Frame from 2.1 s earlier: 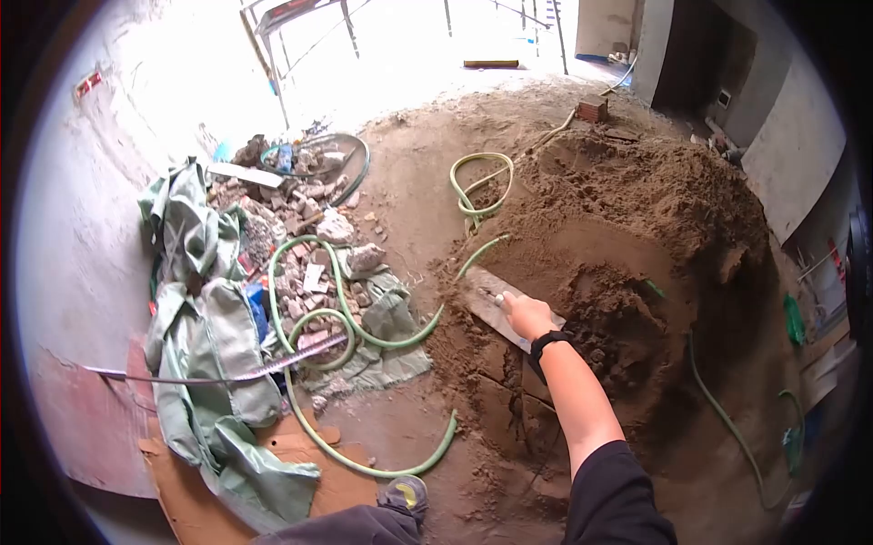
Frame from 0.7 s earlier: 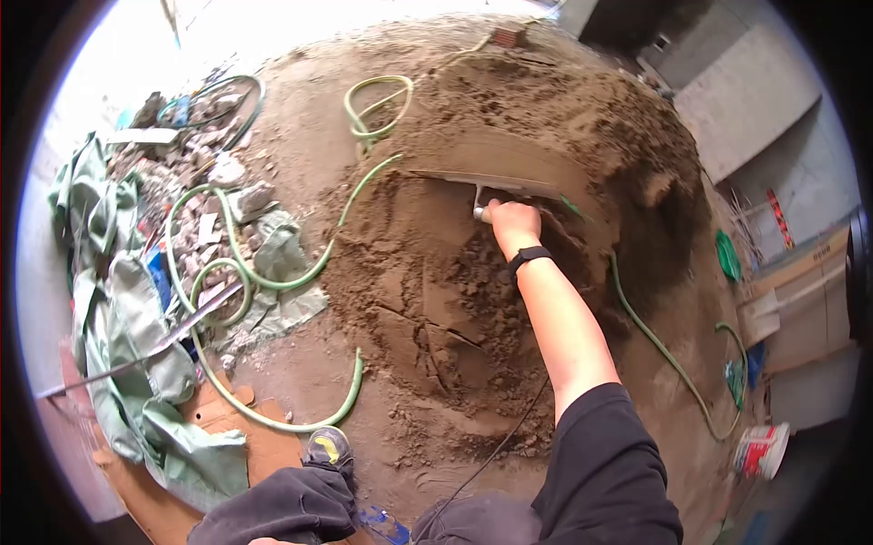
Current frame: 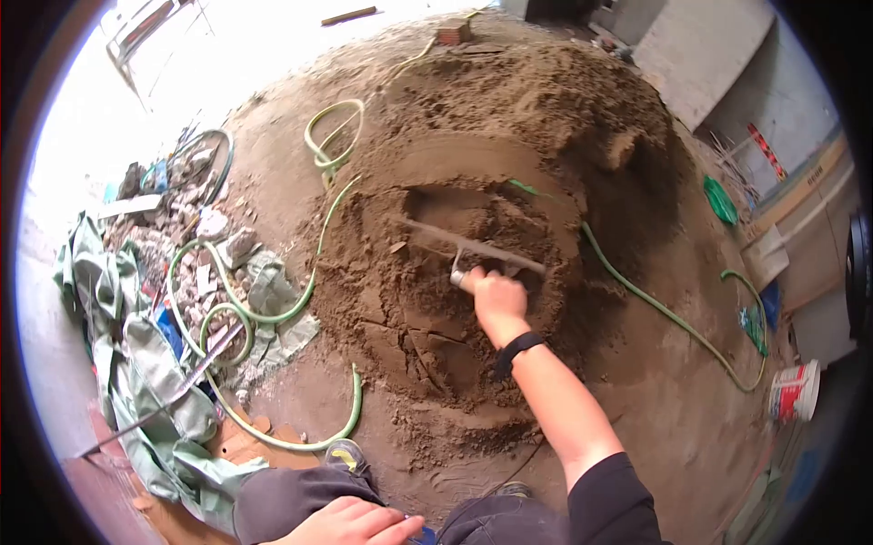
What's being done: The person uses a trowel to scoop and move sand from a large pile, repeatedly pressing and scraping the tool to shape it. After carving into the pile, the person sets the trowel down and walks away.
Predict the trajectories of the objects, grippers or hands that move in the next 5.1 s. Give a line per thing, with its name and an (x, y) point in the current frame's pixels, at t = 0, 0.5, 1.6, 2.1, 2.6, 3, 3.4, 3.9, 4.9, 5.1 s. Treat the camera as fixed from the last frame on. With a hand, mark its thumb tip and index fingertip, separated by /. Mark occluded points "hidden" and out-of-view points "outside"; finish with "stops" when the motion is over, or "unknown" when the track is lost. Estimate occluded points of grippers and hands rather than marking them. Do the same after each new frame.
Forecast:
metal plastering trowel: (472, 251) (457, 210) (550, 226) (553, 267) (508, 363) (527, 313) (522, 325) (546, 228) (502, 293) (492, 300)
left hand: outside/(419, 521) outside/(274, 509) outside/(418, 514) outside/(397, 517) outside/(390, 518) outside/(375, 516) outside/(372, 511) (358, 366)/(357, 351) (365, 334)/(362, 321) (365, 340)/(361, 332)
right hand: (478, 282)/(481, 281) (460, 237)/(463, 236) (558, 259)/(556, 255) (555, 320)/(556, 308) (510, 390)/(513, 384) (525, 332)/(534, 329) (522, 345)/(532, 346) (548, 225)/(553, 231) (512, 303)/(518, 302) (504, 318)/(509, 318)

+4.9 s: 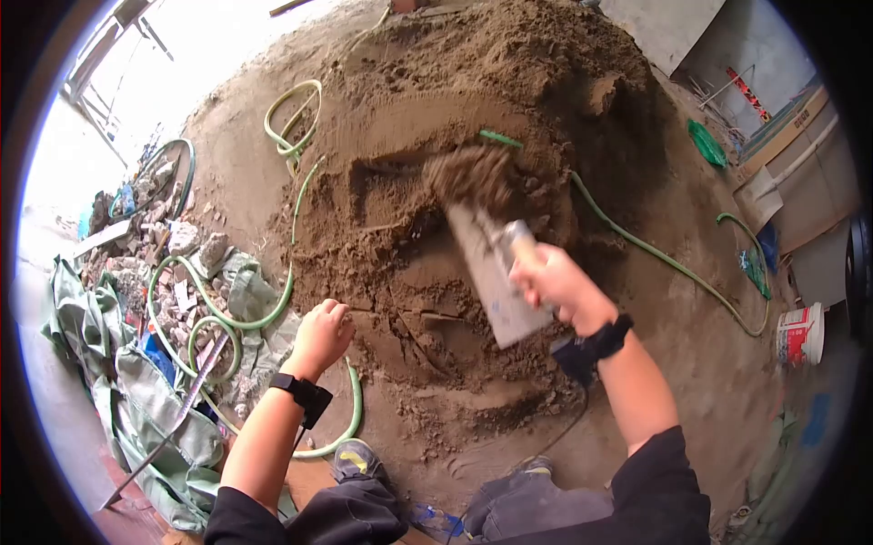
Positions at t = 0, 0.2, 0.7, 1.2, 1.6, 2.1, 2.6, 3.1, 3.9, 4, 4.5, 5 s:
metal plastering trowel: (496, 259) (487, 268) (555, 181) (481, 158) (570, 168) (495, 159) (499, 241) (519, 185) (428, 308) (438, 334) (451, 409) (492, 322)
left hand: (351, 326)/(346, 312) (352, 333)/(347, 325) (372, 334)/(366, 327) (347, 350)/(343, 339) (364, 341)/(360, 330) (366, 349)/(362, 336) (373, 344)/(371, 330) (371, 343)/(369, 332) (379, 389)/(368, 388) (394, 414)/(381, 410) (437, 483)/(431, 478) (432, 468)/(423, 465)
right hand: (510, 270)/(516, 267) (503, 288)/(509, 286) (547, 206)/(551, 211) (479, 172)/(488, 173) (554, 186)/(562, 193) (518, 201)/(515, 193) (521, 296)/(523, 283) (513, 200)/(521, 207) (453, 350)/(450, 333) (469, 367)/(465, 347) (467, 424)/(465, 412) (505, 338)/(511, 325)

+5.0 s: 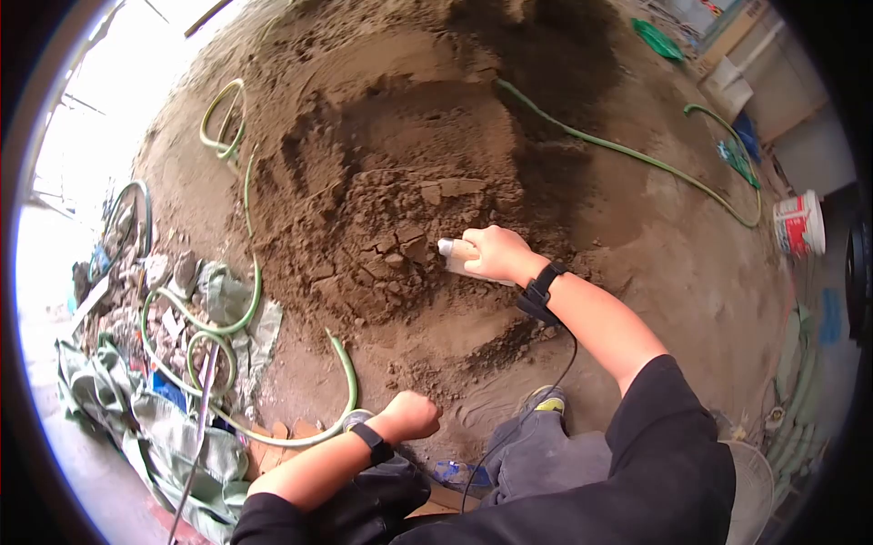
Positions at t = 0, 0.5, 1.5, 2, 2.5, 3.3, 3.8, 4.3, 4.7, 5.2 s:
metal plastering trowel: (450, 252) (503, 211) (595, 69) (600, 347) (568, 305) (542, 292) (528, 272) (566, 234) (495, 234) (541, 256)
left hand: (434, 421)/(424, 421) (438, 407)/(427, 407) (447, 401)/(438, 402) (448, 403)/(438, 400) (466, 403)/(455, 400) (454, 370)/(442, 368) (473, 383)/(462, 380) (460, 380)/(447, 377) (452, 394)/(439, 392) (456, 394)/(444, 392)
right hand: (467, 265)/(472, 251) (508, 214)/(517, 209) (605, 101)/(605, 92) (618, 380)/(625, 365) (575, 305)/(581, 296) (548, 305)/(552, 290) (532, 289)/(539, 272) (584, 247)/(584, 239) (489, 230)/(498, 230) (551, 267)/(552, 257)

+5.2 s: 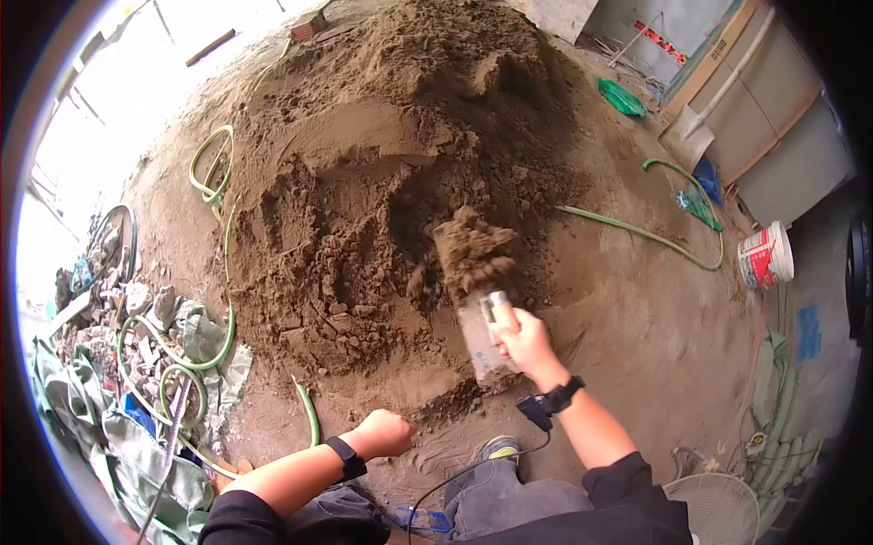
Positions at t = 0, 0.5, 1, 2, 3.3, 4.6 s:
metal plastering trowel: (484, 316) (579, 206) (431, 161) (549, 235) (477, 212) (469, 383)
left hand: (409, 440)/(398, 438) (414, 432)/(403, 430) (438, 432)/(424, 431) (421, 445)/(414, 445) (410, 430)/(403, 429) (416, 452)/(408, 449)
right hand: (493, 326)/(495, 317) (579, 227)/(579, 215) (431, 170)/(443, 166) (556, 246)/(557, 248) (487, 196)/(491, 193) (466, 382)/(472, 361)

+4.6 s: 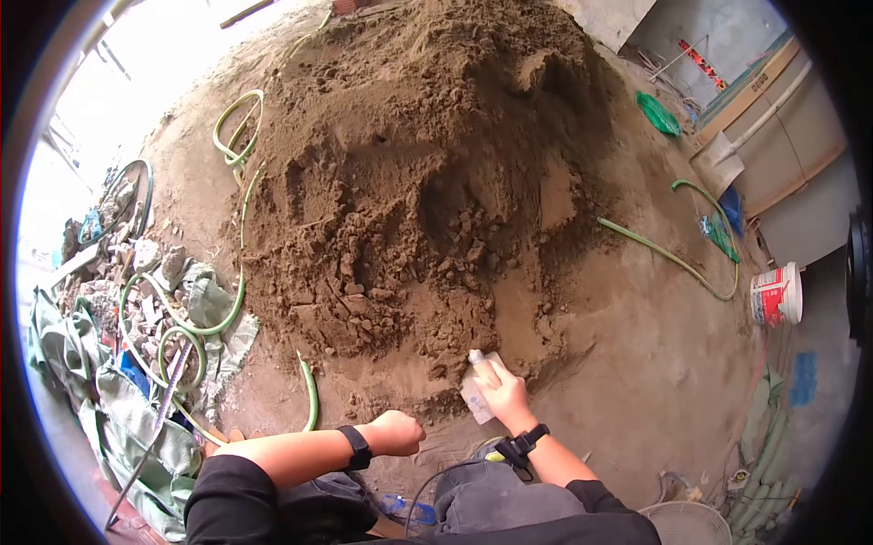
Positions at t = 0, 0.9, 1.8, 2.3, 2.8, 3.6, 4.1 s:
metal plastering trowel: (479, 381) (539, 387) (535, 390) (599, 283) (533, 404) (509, 345) (576, 304)
left hand: (416, 444)/(407, 441) (412, 443)/(400, 433) (425, 447)/(413, 442) (438, 450)/(425, 443) (421, 438)/(410, 434) (416, 445)/(404, 441) (441, 446)/(432, 441)
right hand: (477, 380)/(485, 359) (550, 409)/(561, 389) (536, 390)/(545, 380) (606, 285)/(610, 286) (547, 436)/(555, 416) (526, 355)/(532, 339) (585, 310)/(586, 304)

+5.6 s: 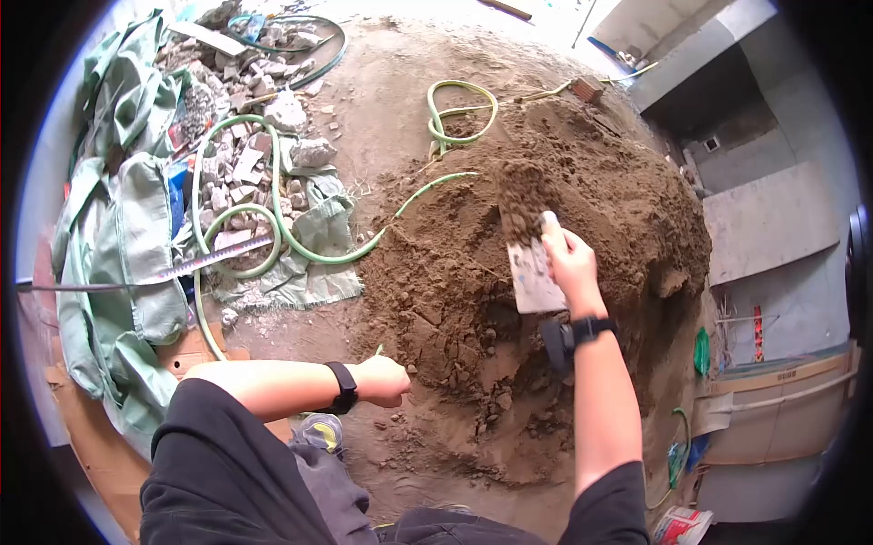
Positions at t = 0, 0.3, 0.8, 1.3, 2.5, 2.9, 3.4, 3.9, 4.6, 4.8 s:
metal plastering trowel: (535, 252) (512, 271) (518, 356) (487, 366) (472, 242) (515, 236) (552, 190) (496, 324) (319, 420) (262, 364)
left hand: (394, 397)/(390, 391) (380, 405)/(372, 399) (387, 416)/(384, 412) (389, 431)/(383, 425) (426, 442)/(420, 439) (407, 434)/(407, 431) (412, 427)/(408, 425) (382, 379)/(365, 389) outside outside
right hand: (546, 237)/(546, 238) (521, 264)/(528, 258) (536, 358)/(539, 346) (491, 363)/(504, 366) (473, 231)/(486, 223) (514, 239)/(531, 218) (563, 209)/(552, 191) (525, 338)/(522, 340) (324, 427)/(352, 414) (266, 371)/(283, 338)

